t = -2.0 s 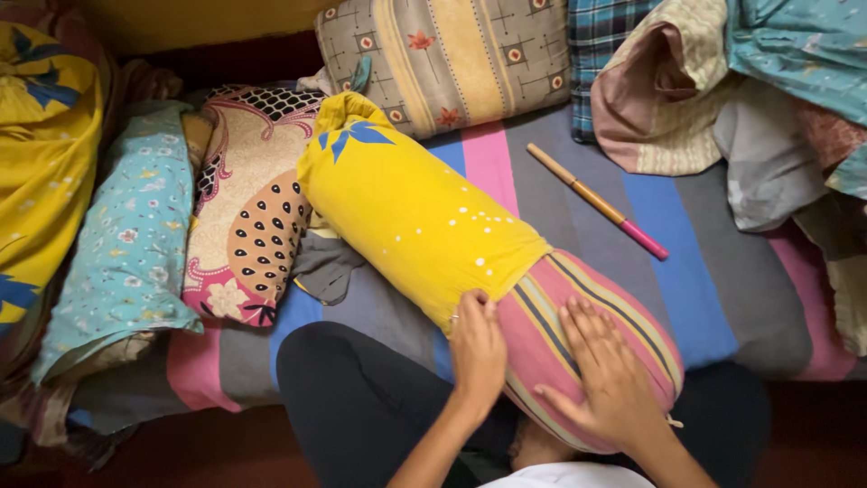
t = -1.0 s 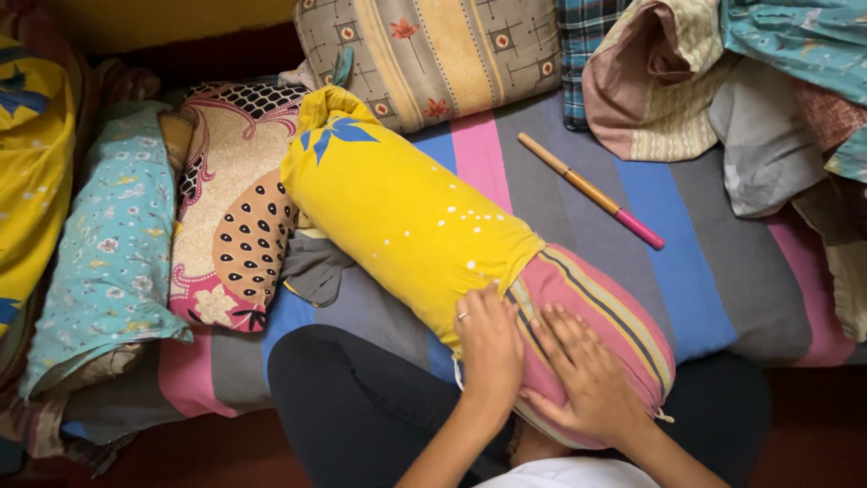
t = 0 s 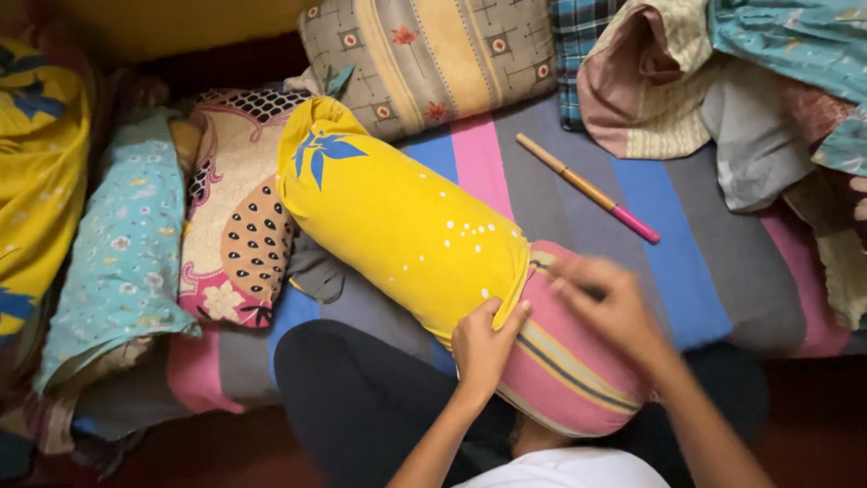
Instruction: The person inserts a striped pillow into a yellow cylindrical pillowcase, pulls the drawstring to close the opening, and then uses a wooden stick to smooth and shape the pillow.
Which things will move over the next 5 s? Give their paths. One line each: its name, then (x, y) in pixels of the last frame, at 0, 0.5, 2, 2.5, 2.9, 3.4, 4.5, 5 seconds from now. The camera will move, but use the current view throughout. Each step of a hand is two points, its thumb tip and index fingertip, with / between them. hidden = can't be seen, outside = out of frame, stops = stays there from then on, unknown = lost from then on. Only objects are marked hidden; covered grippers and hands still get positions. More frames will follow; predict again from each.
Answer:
yellow cylindrical pillowcase with blue leaves: (400, 224) (376, 245) (420, 239) (493, 174) (510, 173) (497, 186) (463, 202) (445, 210)
pink striped bolster pillow: (569, 346) (546, 372) (573, 372) (571, 363) (585, 359) (579, 363) (510, 394) (513, 398)
left hand: (527, 304)/(500, 326) (487, 322)/(467, 319) (512, 345)/(480, 373) (471, 298)/(465, 283) (520, 269)/(518, 267) (537, 321)/(525, 329) (517, 288)/(506, 305) (518, 333)/(500, 339)
right hand: (556, 302)/(558, 283) (534, 326)/(551, 323) (615, 283)/(610, 287) (532, 330)/(539, 331) (535, 379)/(562, 315) (522, 342)/(518, 320) (514, 395)/(524, 340) (536, 344)/(536, 326)

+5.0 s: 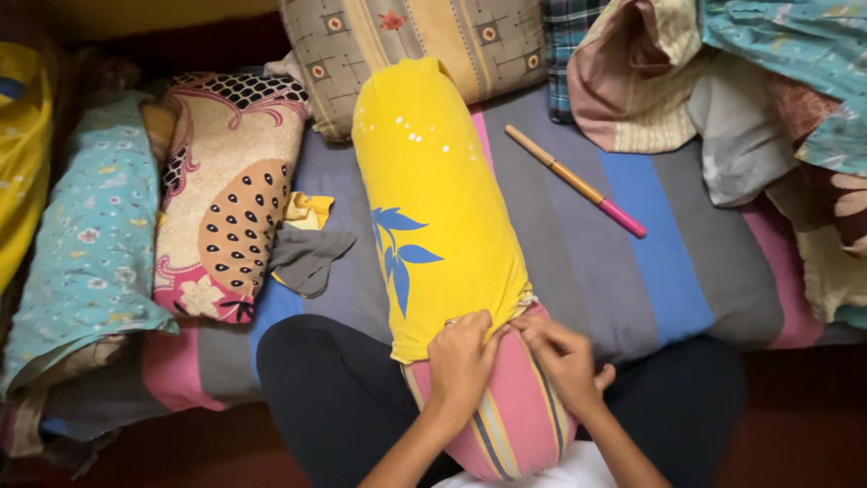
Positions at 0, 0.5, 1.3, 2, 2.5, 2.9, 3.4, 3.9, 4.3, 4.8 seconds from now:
yellow cylindrical pillowcase with blue leaves: (433, 206) (434, 204) (424, 198) (454, 172) (460, 178) (462, 191) (432, 194) (408, 214) (411, 211) (396, 232)
pink striped bolster pillow: (501, 396) (501, 395) (493, 391) (523, 366) (540, 375) (530, 371) (500, 385) (520, 386) (537, 384) (521, 376)
left hand: (506, 331)/(488, 337) (499, 332)/(471, 341) (479, 323)/(453, 345) (473, 309)/(462, 285) (520, 311)/(501, 302) (527, 350)/(516, 347) (434, 350)/(427, 359) (440, 379)/(434, 370) (477, 324)/(473, 318) (491, 356)/(468, 375)
right hand: (525, 341)/(525, 323) (521, 310)/(522, 300) (534, 319)/(526, 308) (523, 329)/(555, 325) (518, 395)/(580, 348) (474, 383)/(485, 345) (530, 311)/(523, 310) (487, 367)/(514, 341) (494, 429)/(536, 362) (439, 385)/(444, 354)

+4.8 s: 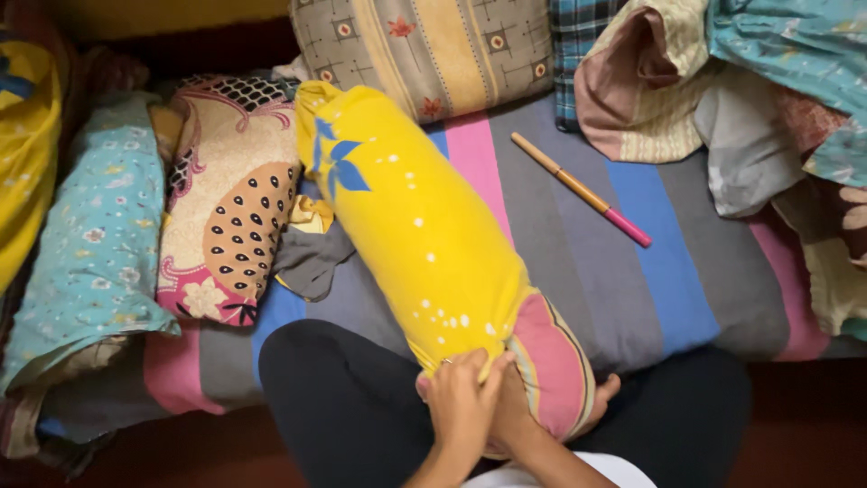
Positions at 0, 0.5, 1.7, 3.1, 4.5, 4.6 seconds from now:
yellow cylindrical pillowcase with blue leaves: (415, 228) (414, 213) (413, 118) (352, 178) (340, 179) (343, 183)
pink striped bolster pillow: (535, 374) (532, 379) (514, 279) (474, 326) (475, 315) (477, 319)
left hand: (506, 353)/(482, 372) (517, 332)/(492, 332) (467, 225)/(447, 223) (410, 346)/(402, 333) (426, 302)/(415, 328) (425, 313)/(411, 338)
right hand: (452, 382)/(457, 351) (549, 329)/(565, 288) (460, 298)/(479, 239) (466, 291)/(479, 283) (439, 373)/(437, 326) (468, 351)/(474, 312)

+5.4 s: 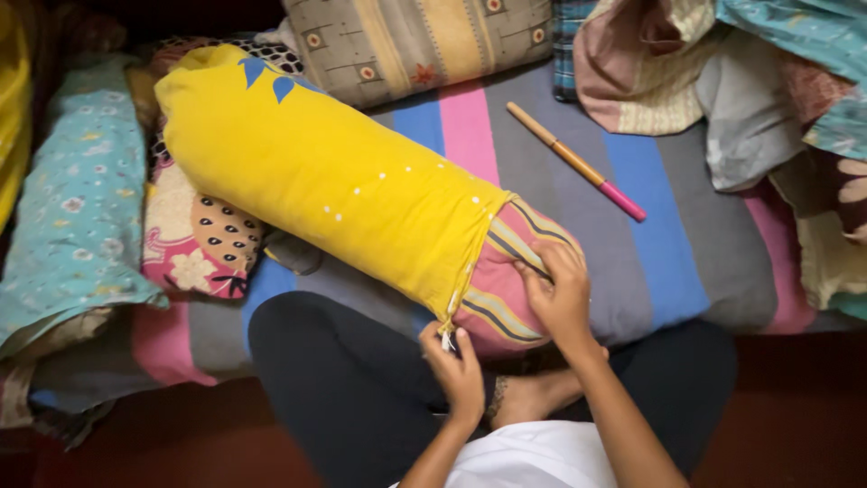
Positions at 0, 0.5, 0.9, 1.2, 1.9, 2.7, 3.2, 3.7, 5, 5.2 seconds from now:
left hand: (462, 337)/(449, 328) (477, 282)/(464, 277) (464, 284)/(467, 283) (455, 318)/(453, 321) (443, 321)/(430, 311) (384, 335)/(371, 325) (458, 300)/(447, 289) (458, 329)/(454, 322) (465, 297)/(449, 279) (488, 253)/(478, 232)
right hand: (517, 260)/(530, 246) (528, 243)/(540, 231) (527, 243)/(539, 233) (527, 243)/(539, 231) (528, 242)/(540, 229) (528, 246)/(539, 235) (530, 245)/(543, 231) (529, 244)/(541, 230) (524, 267)/(530, 252) (517, 297)/(524, 262)

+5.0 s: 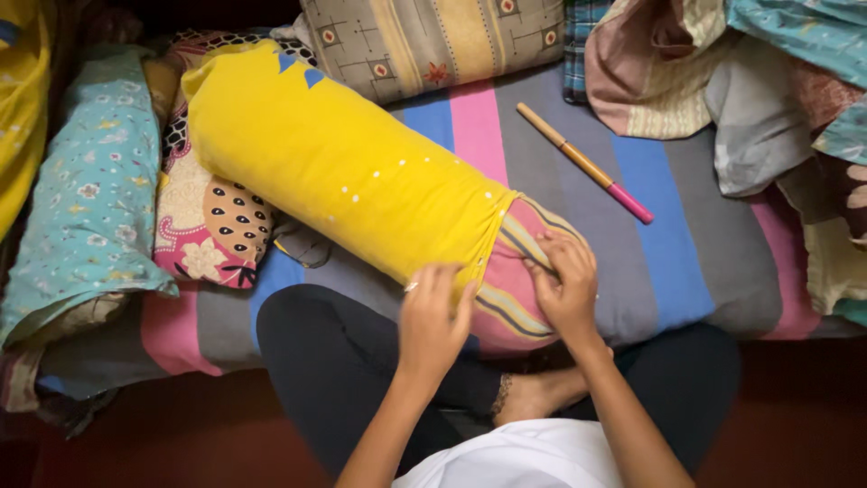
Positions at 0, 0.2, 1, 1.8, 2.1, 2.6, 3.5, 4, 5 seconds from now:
yellow cylindrical pillowcase with blue leaves: (347, 171) (345, 177) (347, 177) (321, 190) (313, 186) (468, 144) (453, 176) (443, 187) (415, 201)
pink striped bolster pillow: (528, 277) (531, 281) (523, 284) (492, 304) (513, 293) (569, 313) (567, 315) (542, 338) (534, 327)
left hand: (471, 288)/(455, 270) (493, 246)/(484, 225) (472, 228)/(470, 229) (449, 283)/(438, 272) (442, 292)/(428, 281) (513, 276)/(509, 249) (512, 328)/(503, 311) (501, 341)/(479, 318) (496, 337)/(469, 360)
right hand: (528, 261)/(535, 246) (521, 290)/(529, 256) (499, 351)/(500, 269) (507, 255)/(503, 250) (520, 281)/(542, 259) (557, 341)/(624, 303) (513, 353)/(510, 309) (547, 360)/(560, 337) (487, 375)/(475, 333)

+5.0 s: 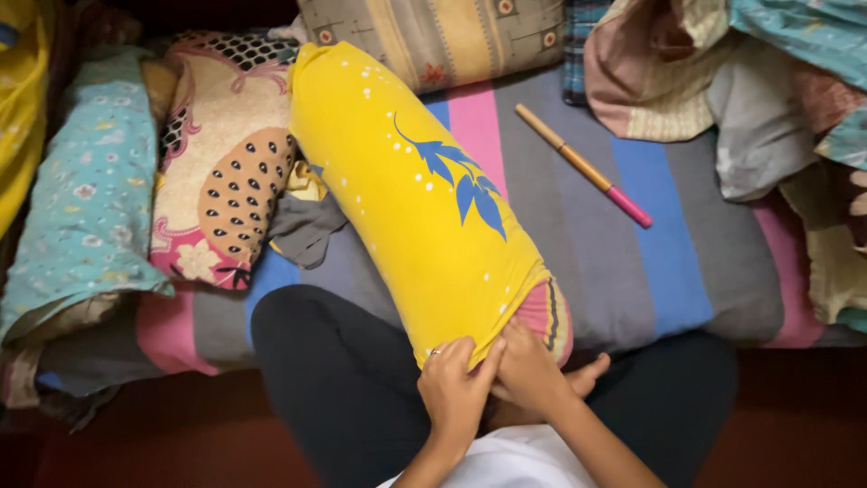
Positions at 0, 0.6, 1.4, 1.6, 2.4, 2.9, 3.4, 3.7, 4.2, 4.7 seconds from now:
yellow cylindrical pillowcase with blue leaves: (417, 203) (398, 213) (364, 192) (367, 189) (381, 180) (367, 187) (363, 211) (368, 213) (419, 217) (405, 213)
pink striped bolster pillow: (536, 332) (514, 353) (495, 303) (499, 306) (518, 305) (521, 289) (493, 334) (482, 363) (483, 400) (480, 393)
left hand: (496, 342)/(469, 365) (486, 315)/(474, 274) (445, 316)/(445, 322) (454, 316)/(443, 324) (465, 303)/(460, 279) (490, 288)/(483, 297) (458, 343)/(438, 361) (430, 372)/(420, 386) (417, 384)/(414, 383) (447, 345)/(451, 317)
right hand: (488, 379)/(477, 337) (479, 408)/(520, 335) (441, 358)/(431, 316) (463, 373)/(462, 344) (495, 362)/(542, 297) (470, 319)/(474, 273) (503, 314)/(528, 278) (495, 323)/(501, 298) (501, 383)/(525, 358) (454, 437)/(491, 365)

